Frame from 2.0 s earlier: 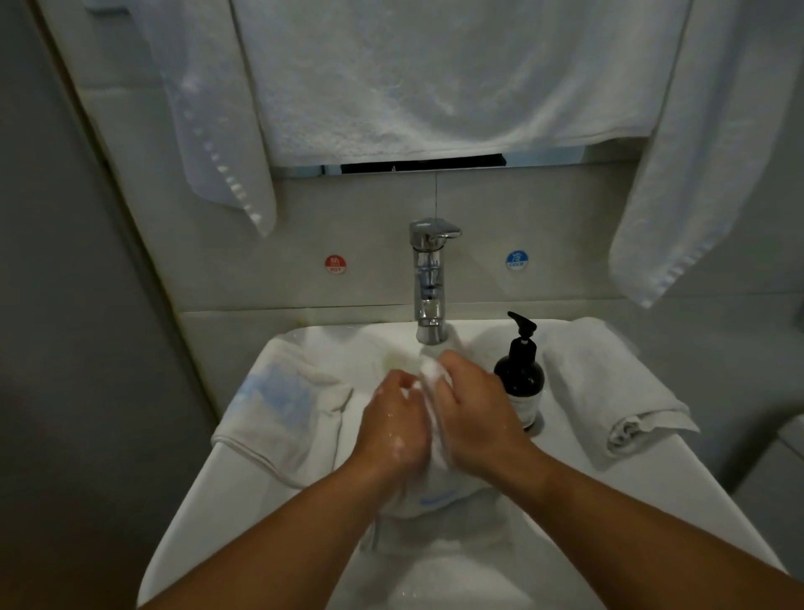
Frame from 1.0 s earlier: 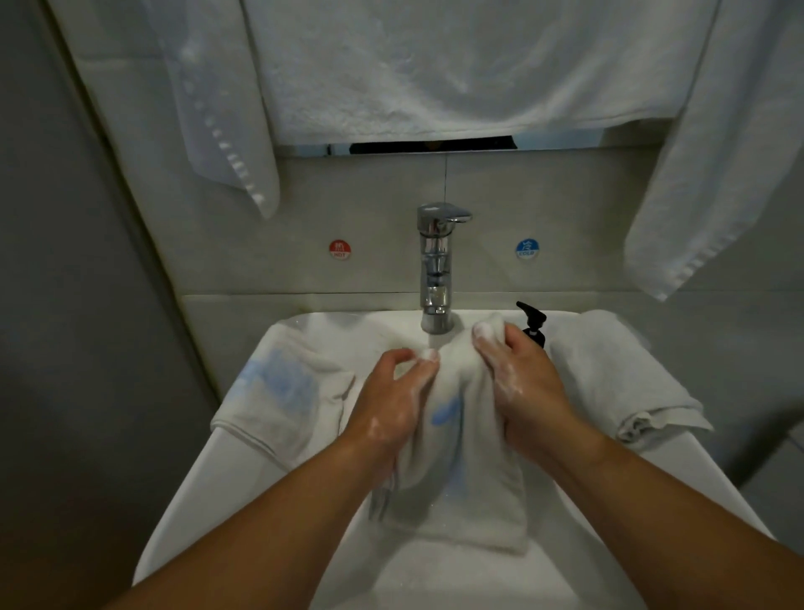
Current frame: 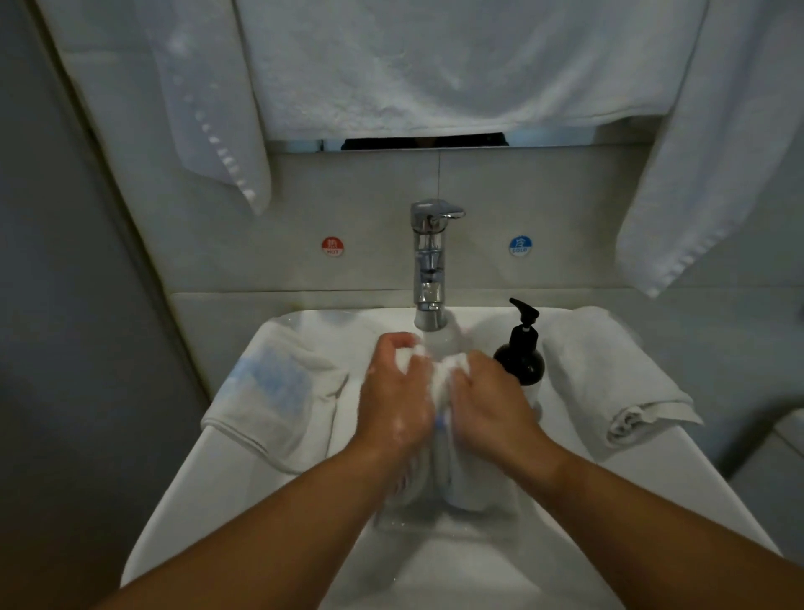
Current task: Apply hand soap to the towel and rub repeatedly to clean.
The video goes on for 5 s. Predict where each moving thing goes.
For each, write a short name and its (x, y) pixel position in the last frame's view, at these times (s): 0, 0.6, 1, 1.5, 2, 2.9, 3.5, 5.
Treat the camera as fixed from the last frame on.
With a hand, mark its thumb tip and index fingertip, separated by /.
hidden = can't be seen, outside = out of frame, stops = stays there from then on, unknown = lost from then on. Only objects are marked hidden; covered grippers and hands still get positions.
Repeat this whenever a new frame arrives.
wet white towel with faint blue stain: (445, 443) (433, 445) (434, 443) (445, 447) (444, 437) (437, 427) (415, 438) (436, 435)
left hand: (416, 347)/(418, 337) (406, 354)/(417, 356) (405, 363)/(416, 371) (428, 353)/(437, 347) (421, 350)/(432, 336) (396, 343)/(394, 316) (405, 357)/(401, 336) (416, 352)/(421, 339)
right hand: (447, 361)/(443, 377) (432, 348)/(431, 362) (428, 347)/(431, 362) (454, 346)/(452, 366) (449, 344)/(449, 375) (467, 335)/(457, 363) (421, 361)/(422, 389) (445, 337)/(444, 364)

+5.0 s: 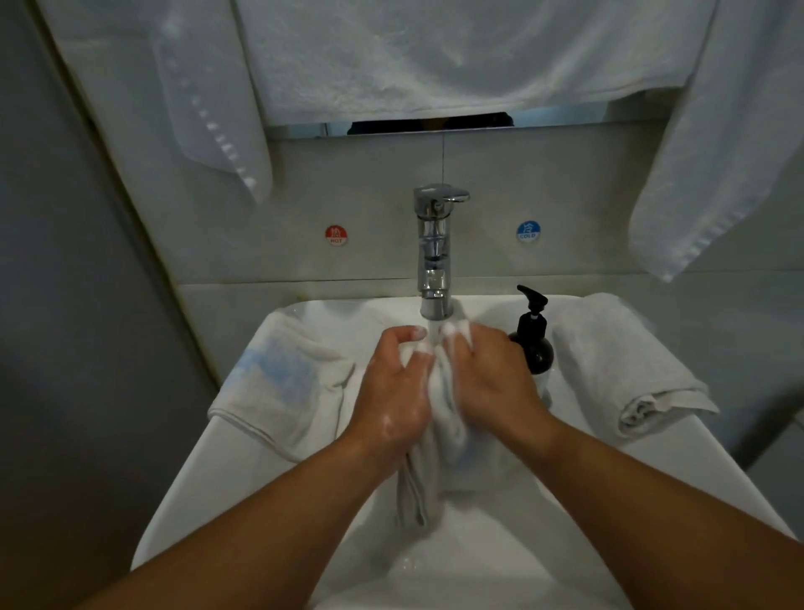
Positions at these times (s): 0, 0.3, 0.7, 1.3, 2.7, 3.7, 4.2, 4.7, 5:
wet white towel with faint blue stain: (442, 425) (441, 423) (448, 422) (441, 431) (439, 426) (447, 420) (450, 407) (438, 417) (443, 419)
left hand: (421, 341)/(426, 328) (421, 343)/(426, 336) (425, 341)/(425, 332) (412, 337)/(408, 321) (415, 331)/(420, 327) (433, 347)/(436, 340) (436, 355)/(445, 386) (411, 332)/(417, 352) (418, 330)/(413, 343)
right hand: (451, 325)/(450, 353) (443, 331)/(441, 358) (461, 314)/(460, 348) (436, 348)/(436, 375) (445, 345)/(448, 375) (451, 325)/(450, 353) (466, 314)/(466, 349) (437, 330)/(432, 363) (439, 334)/(433, 360)

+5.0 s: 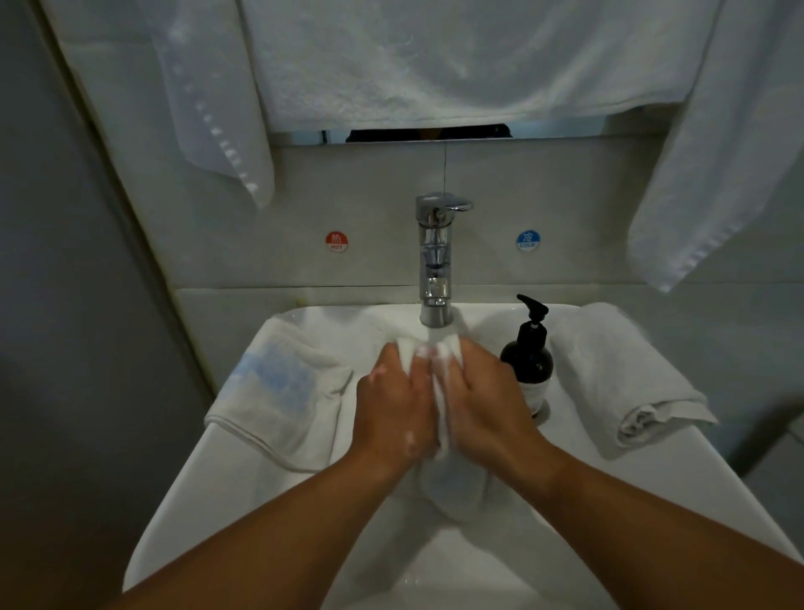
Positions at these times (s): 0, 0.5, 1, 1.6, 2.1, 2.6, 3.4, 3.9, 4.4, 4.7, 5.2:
wet white towel with faint blue stain: (443, 428) (454, 430) (440, 423) (450, 417) (436, 421) (452, 414) (444, 419) (439, 426) (441, 413) (440, 413) (432, 399)
left hand: (420, 337)/(414, 351) (441, 351)/(442, 370) (420, 320)/(428, 333) (429, 331)/(440, 348) (415, 329)/(426, 348) (447, 335)/(456, 355) (426, 336)/(441, 353) (423, 344)/(443, 363) (427, 331)/(443, 349) (428, 351)/(419, 375) (382, 313)/(394, 338)
right hand: (441, 342)/(434, 368) (462, 334)/(454, 355) (449, 332)/(444, 357) (453, 328)/(447, 349) (433, 334)/(431, 351) (465, 321)/(462, 349) (446, 343)/(447, 363) (442, 337)/(445, 356) (471, 326)/(474, 353) (475, 331)/(470, 363) (444, 342)/(434, 342)

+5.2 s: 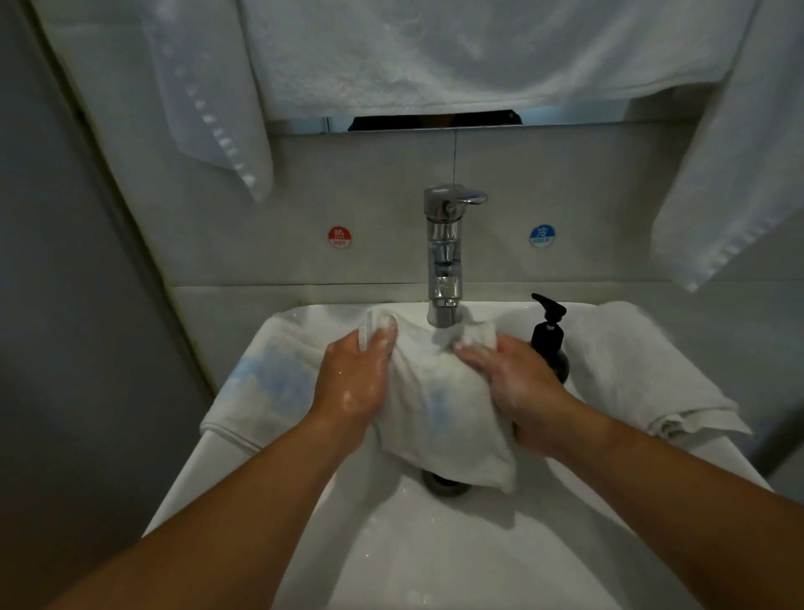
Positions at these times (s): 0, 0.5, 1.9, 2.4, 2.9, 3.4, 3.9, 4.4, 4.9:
wet white towel with faint blue stain: (441, 405) (457, 410) (455, 407) (442, 392) (445, 391) (446, 396) (461, 405) (448, 409) (466, 405)
left hand: (387, 313)/(400, 339) (444, 327)/(447, 362) (417, 319)/(429, 356) (419, 330)/(423, 337) (425, 334)/(431, 340) (425, 331)/(424, 350) (446, 336)/(445, 364) (436, 329)/(441, 354) (460, 345)/(462, 366)
right hand: (453, 344)/(442, 344) (466, 324)/(460, 345) (470, 330)/(475, 365) (453, 350)/(442, 345) (464, 339)/(451, 349) (445, 338)/(452, 353) (469, 312)/(464, 340) (452, 335)/(457, 352) (481, 318)/(479, 343)

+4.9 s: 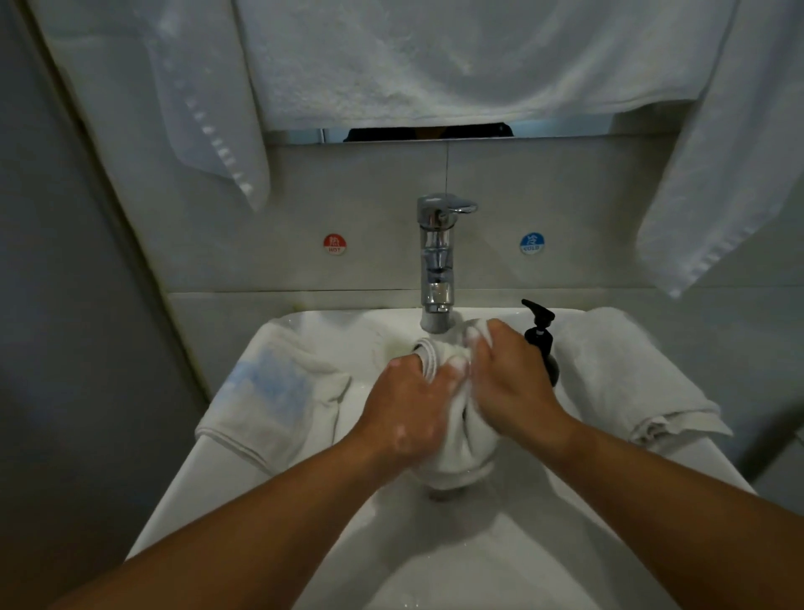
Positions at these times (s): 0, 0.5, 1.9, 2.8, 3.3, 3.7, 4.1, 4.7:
wet white towel with faint blue stain: (459, 409) (436, 421) (454, 408) (450, 413) (433, 422) (428, 423) (438, 425) (425, 428)
left hand: (452, 350)/(454, 370) (422, 348)/(430, 368) (451, 345)/(454, 363) (455, 358)/(455, 372) (426, 355)/(433, 371) (428, 366)/(431, 382) (447, 366)/(449, 381) (433, 355)/(432, 370)
right hand: (472, 324)/(471, 348) (437, 348)/(443, 362) (471, 324)/(467, 337) (465, 331)/(462, 342) (439, 350)/(440, 356) (434, 351)/(435, 351) (454, 336)/(453, 344) (435, 351)/(435, 357)

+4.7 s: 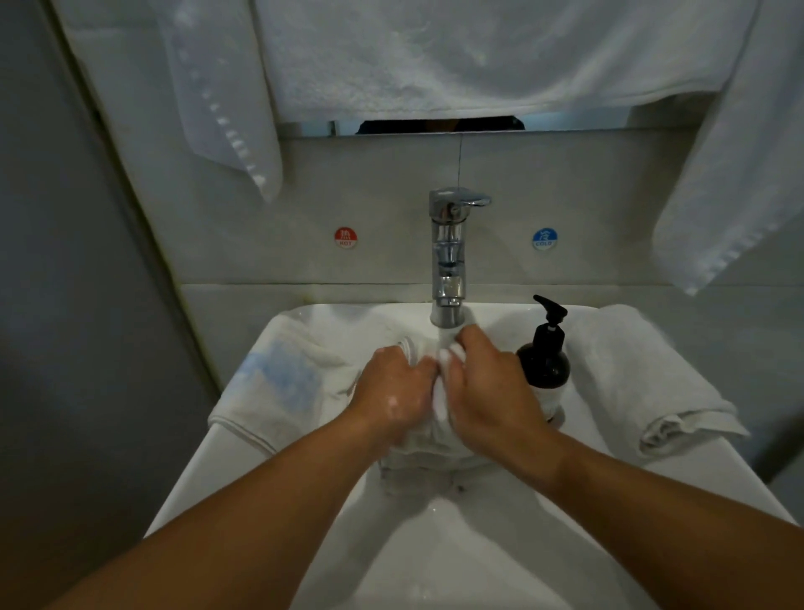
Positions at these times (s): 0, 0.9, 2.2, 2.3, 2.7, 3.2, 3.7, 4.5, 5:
wet white towel with faint blue stain: (435, 421) (447, 400) (464, 398) (457, 404) (435, 423) (439, 435) (436, 450) (436, 475) (449, 475)
left hand: (443, 349)/(442, 365) (438, 341)/(446, 358) (451, 337)/(453, 343) (453, 334)/(454, 335) (403, 431)/(379, 411) (428, 424)/(420, 404) (420, 444)/(425, 413) (437, 492)/(420, 456) (443, 487)/(428, 435)
right hand: (445, 345)/(445, 351) (490, 322)/(493, 342) (473, 319)/(472, 339) (468, 330)/(467, 345) (462, 424)/(485, 411) (450, 433)/(458, 406) (488, 446)/(472, 430) (452, 495)/(458, 452) (448, 512)/(439, 412)

